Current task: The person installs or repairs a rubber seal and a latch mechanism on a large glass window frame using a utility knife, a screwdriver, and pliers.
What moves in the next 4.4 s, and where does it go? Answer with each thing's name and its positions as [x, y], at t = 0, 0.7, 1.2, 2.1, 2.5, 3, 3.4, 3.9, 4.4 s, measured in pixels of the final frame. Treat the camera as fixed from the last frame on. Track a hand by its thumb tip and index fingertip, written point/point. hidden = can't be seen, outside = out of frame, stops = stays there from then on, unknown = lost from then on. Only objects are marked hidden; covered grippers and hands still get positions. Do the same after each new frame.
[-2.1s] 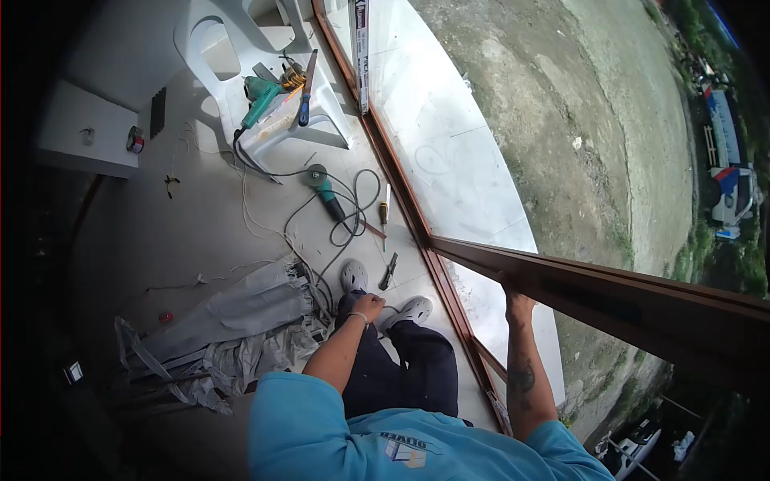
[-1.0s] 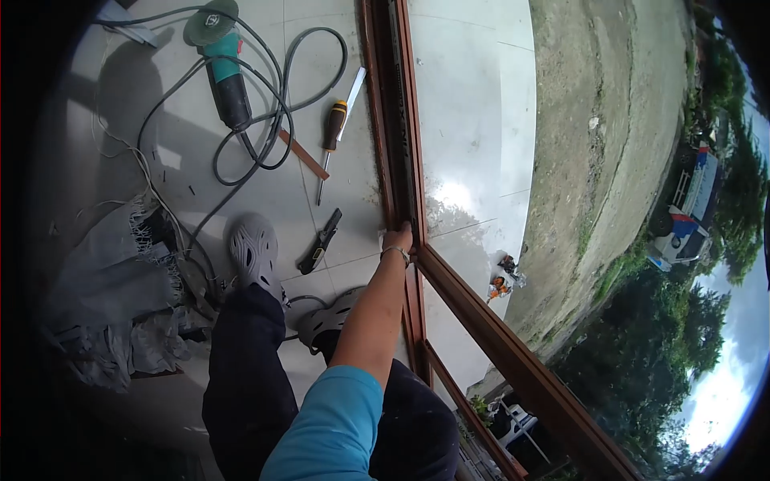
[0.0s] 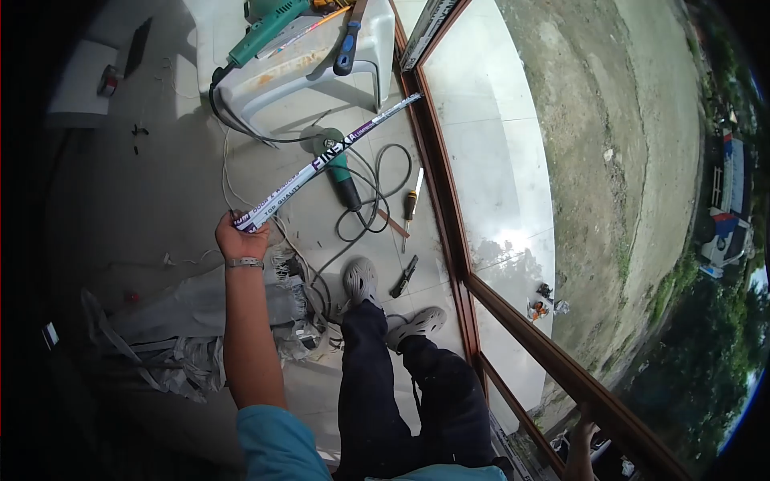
printed protective film strip with black backing: [327, 156] [134, 408] outside outside outside [583, 467] [582, 443] outside outside
left hand: [232, 209]/[234, 215] [217, 438]/[233, 439] outside/[502, 476] outside outside [582, 469]/[578, 467] [579, 447]/[585, 440] outside/[569, 474] outside/[539, 479]
right hand: [586, 405]/[597, 393] [518, 407]/[532, 388] unknown

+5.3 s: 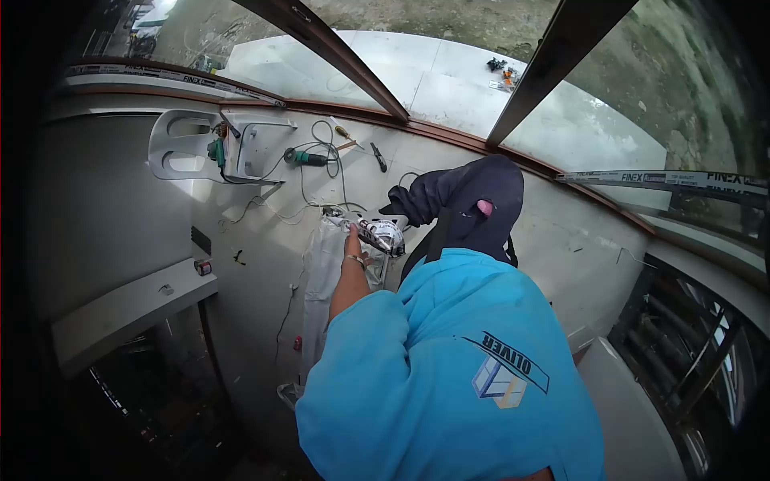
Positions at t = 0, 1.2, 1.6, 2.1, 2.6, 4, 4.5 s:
printed protective film strip with black backing: hidden [549, 244] [484, 226] [443, 82] [402, 117] hidden [712, 232]
crumpled white printed film strip: [378, 234] [433, 159] [480, 114] [411, 141] [397, 131] hidden hidden
left hand: [351, 223]/[355, 239] [444, 158]/[441, 166] [459, 84]/[477, 96] [401, 108]/[405, 108] [412, 110]/[424, 110] [471, 125]/[475, 127] [730, 228]/[745, 218]
right hand: [554, 340]/[566, 333] [529, 255]/[562, 224] [482, 212]/[473, 179] [456, 66]/[452, 70] [410, 115]/[426, 94] [663, 206]/[665, 196] unknown

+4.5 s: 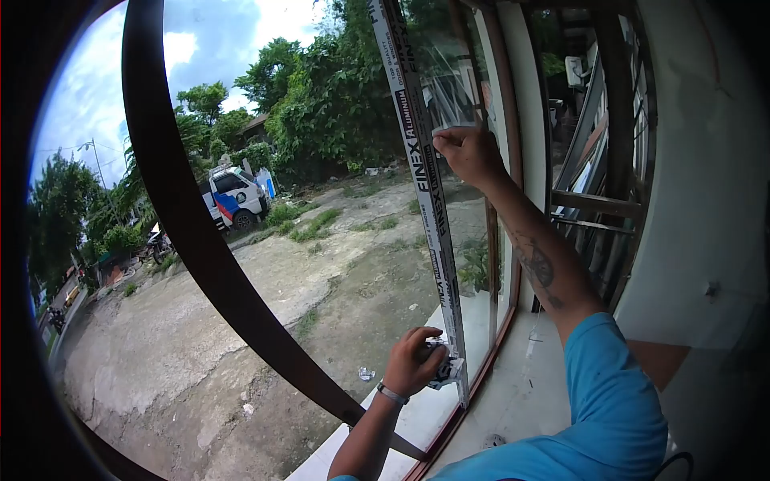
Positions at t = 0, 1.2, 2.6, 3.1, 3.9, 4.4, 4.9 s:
printed protective film strip with black backing: [444, 364] [450, 224] [444, 228] stops
long white FINEX protective film strip: [433, 192] [433, 192] [433, 192] [433, 192] [429, 171] [430, 181] [423, 170]
left hand: [441, 349]/[435, 331] [438, 198]/[414, 170] [432, 202]/[416, 173] [432, 203]/[415, 173] [431, 205]/[412, 171] stops
right hand: [437, 141]/[437, 139] [420, 116]/[419, 115] [420, 107]/[430, 114] [417, 110]/[424, 110] [416, 104]/[425, 117] [423, 105]/[430, 114] [430, 120]/[439, 127]

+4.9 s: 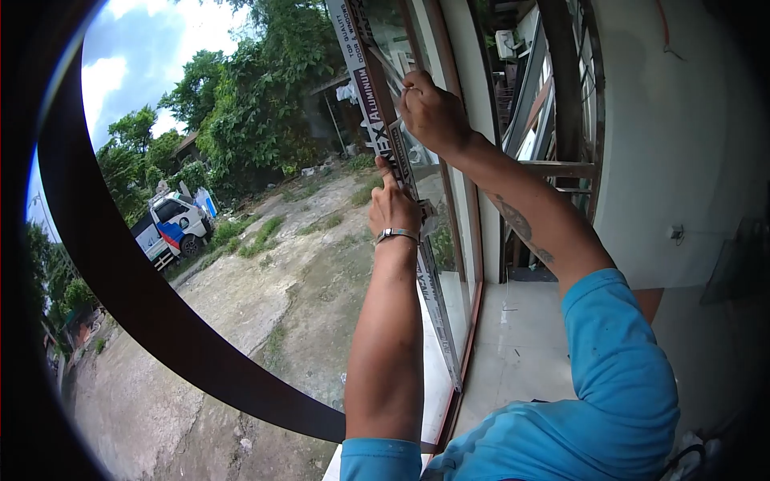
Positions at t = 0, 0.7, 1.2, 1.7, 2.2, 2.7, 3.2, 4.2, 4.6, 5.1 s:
printed protective film strip with black backing: [425, 218] [405, 144] [420, 86] [428, 88] [475, 120] [531, 158] [623, 321] hidden [724, 381] [678, 337]
long white FINEX protective film strip: [401, 156] [408, 125] [400, 40] [413, 30] [475, 38] [504, 74] [531, 289] [633, 371] [642, 374] [655, 378]
left hand: [401, 192]/[375, 156] [386, 91]/[383, 95] [413, 39]/[410, 49] [425, 38]/[416, 45] [473, 66]/[455, 72] [531, 119]/[511, 125] [612, 316]/[608, 317] unknown
right hand: [401, 98]/[412, 105] [419, 110]/[423, 110] [379, 10]/[372, 21] outside/[379, 3] outside [497, 45]/[502, 53] [501, 224]/[487, 220] [628, 374]/[627, 369] unknown

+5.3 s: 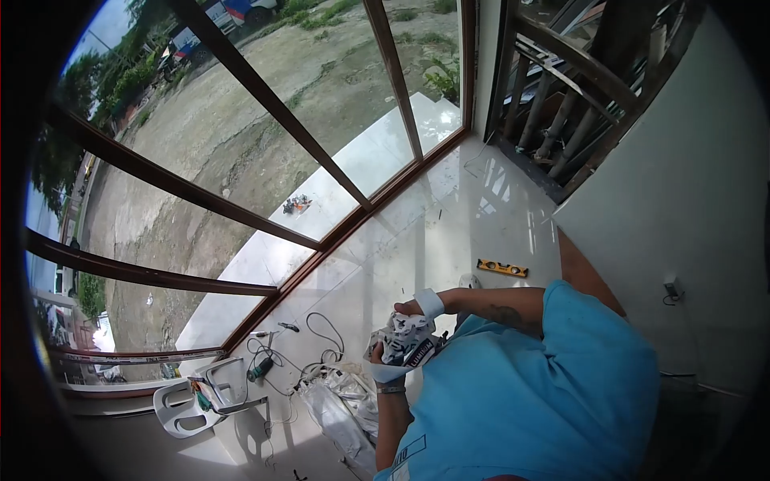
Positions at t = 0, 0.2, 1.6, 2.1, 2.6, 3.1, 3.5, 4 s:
printed protective film strip with black backing: [405, 340] [403, 285] [411, 120] [423, 127] [415, 129] [411, 130] [408, 138] hidden
long white FINEX protective film strip: [405, 340] [403, 285] hidden hidden hidden hidden hidden hidden
left hand: [381, 341]/[390, 330] [381, 300]/[382, 296] [411, 118]/[404, 121] [428, 127]/[414, 131] [418, 128]/[410, 134] [415, 131]/[408, 135] [410, 138]/[401, 141] unknown
right hand: [391, 308]/[392, 327] [410, 280]/[406, 262] [449, 78]/[449, 81] outside stops

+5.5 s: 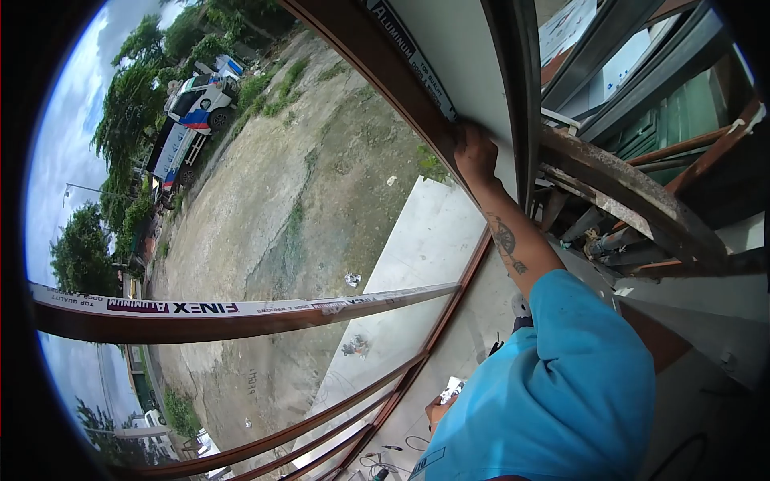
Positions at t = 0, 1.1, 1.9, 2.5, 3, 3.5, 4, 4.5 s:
printed protective film strip with black backing: hidden hidden [469, 414] [459, 458] [485, 464] [504, 466] [532, 458] outside
narrow dark printed protective film strip: [421, 66] [440, 100] [536, 292] [565, 456] outside hidden hidden outside
right hand: [460, 130]/[462, 124] [473, 132]/[471, 130] [550, 294]/[544, 293] [579, 442]/[574, 433] outside/[637, 476] unknown

